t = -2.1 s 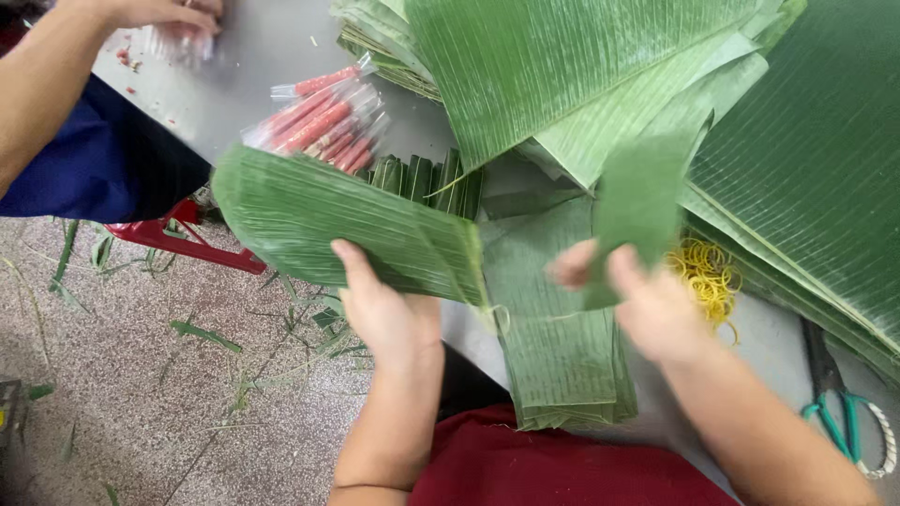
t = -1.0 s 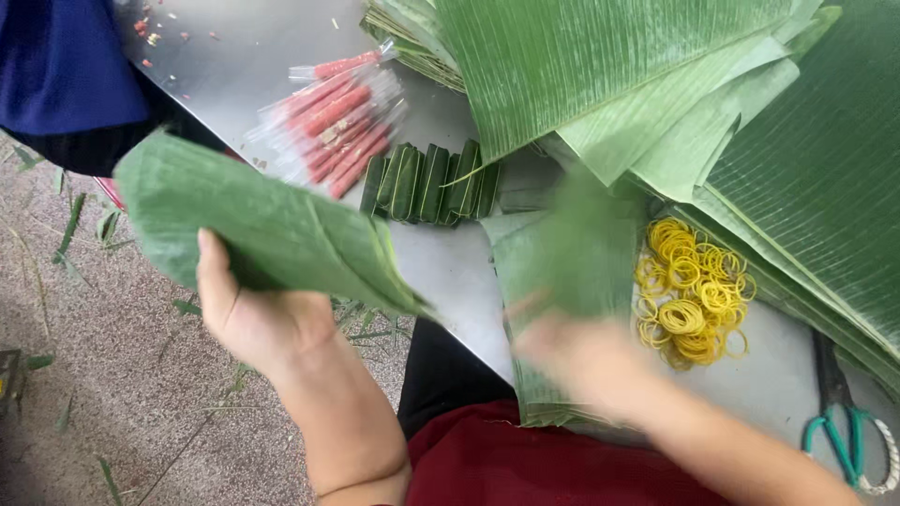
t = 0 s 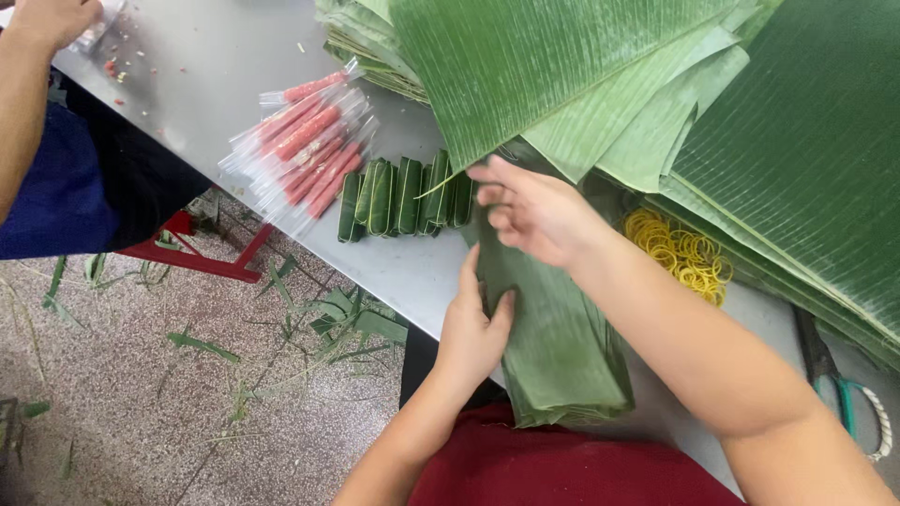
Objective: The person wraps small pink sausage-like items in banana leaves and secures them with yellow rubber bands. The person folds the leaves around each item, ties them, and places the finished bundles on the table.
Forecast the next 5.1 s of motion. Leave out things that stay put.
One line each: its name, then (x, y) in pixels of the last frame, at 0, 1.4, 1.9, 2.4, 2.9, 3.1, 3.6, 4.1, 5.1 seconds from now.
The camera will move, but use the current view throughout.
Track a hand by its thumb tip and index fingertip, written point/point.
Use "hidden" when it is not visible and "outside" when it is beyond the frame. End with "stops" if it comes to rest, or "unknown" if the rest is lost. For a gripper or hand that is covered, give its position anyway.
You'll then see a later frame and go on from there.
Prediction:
large banana leaf wrapper: (527, 63) (492, 218) (513, 197) (516, 258) (564, 293) (349, 229) (368, 239) (481, 250) (537, 348)
left hand: (510, 297)/(478, 246) (488, 271)/(501, 243) (475, 243)/(478, 222) (528, 279)/(522, 250) (533, 274)/(531, 266) (350, 212)/(377, 195) (356, 223)/(394, 208) (502, 262)/(512, 208) (552, 367)/(537, 358)
right hand: (503, 165)/(482, 174) (526, 309)/(522, 336) (593, 278)/(581, 258) (534, 318)/(526, 288) (593, 294)/(564, 283) (675, 290)/(667, 297) (606, 308)/(605, 337) (556, 393)/(551, 334) (539, 328)/(572, 320)

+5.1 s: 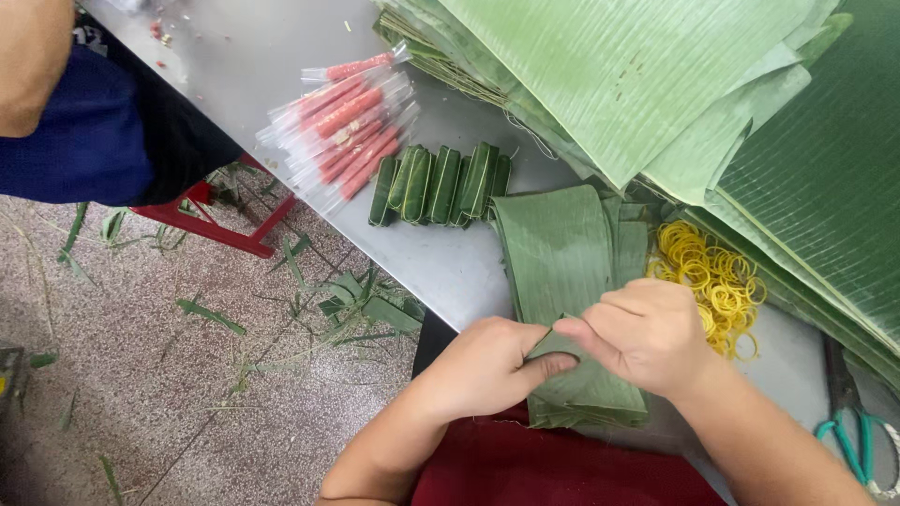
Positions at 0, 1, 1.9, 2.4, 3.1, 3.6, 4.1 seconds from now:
large banana leaf wrapper: (560, 351) (562, 292) (560, 293) (561, 293) (559, 293) (566, 288) (566, 288)
pink sausage in plastic sleeve: (357, 66) (374, 65) (398, 93) (360, 237) (443, 186) (552, 352) (558, 328)
small wrapped banana leaf bundle: (382, 191) (382, 191) (397, 236) (403, 230) (441, 160) (440, 179) (440, 179)
left hand: (567, 371)/(552, 361) (373, 59)/(353, 34) (401, 92)/(392, 78) (385, 243)/(371, 232) (458, 185)/(432, 176) (547, 336)/(543, 320) (517, 319)/(530, 312)
right hand: (558, 332)/(593, 328) (559, 351)/(535, 327) (557, 359)/(537, 329) (553, 358)/(536, 330) (542, 364)/(535, 329) (579, 359)/(556, 338) (598, 341)/(593, 347)

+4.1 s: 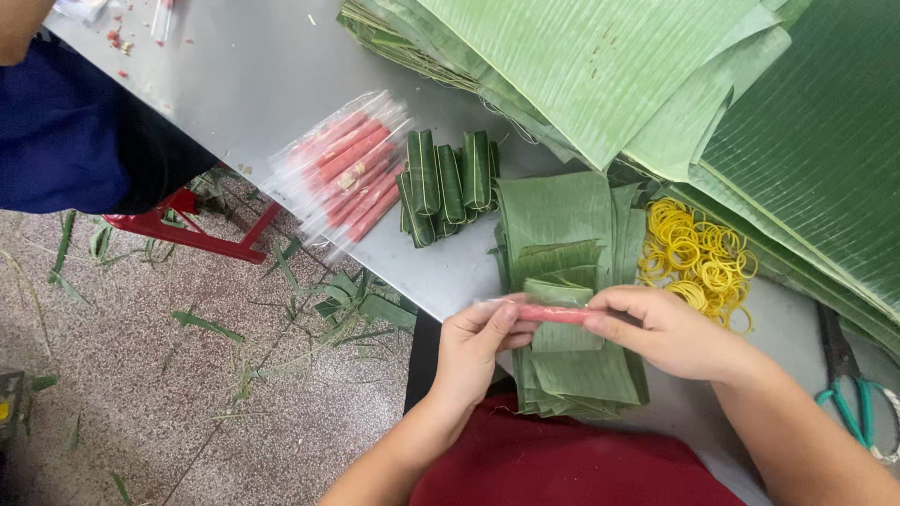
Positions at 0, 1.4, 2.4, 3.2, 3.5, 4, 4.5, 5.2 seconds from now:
large banana leaf wrapper: (557, 281) (550, 268) (575, 308) (563, 290) (562, 280) (557, 259) (559, 262) (560, 309)
left hand: (511, 309)/(524, 300) (547, 285)/(546, 269) (565, 326)/(572, 284) (554, 299)/(551, 282) (552, 298)/(552, 273) (549, 273)/(548, 246) (558, 277)/(544, 233) (571, 319)/(560, 270)
right hand: (593, 324)/(589, 330) (567, 292)/(561, 270) (586, 323)/(592, 307) (571, 315)/(568, 295) (571, 293)/(575, 270) (584, 278)/(569, 247) (581, 288)/(577, 239) (570, 366)/(563, 309)

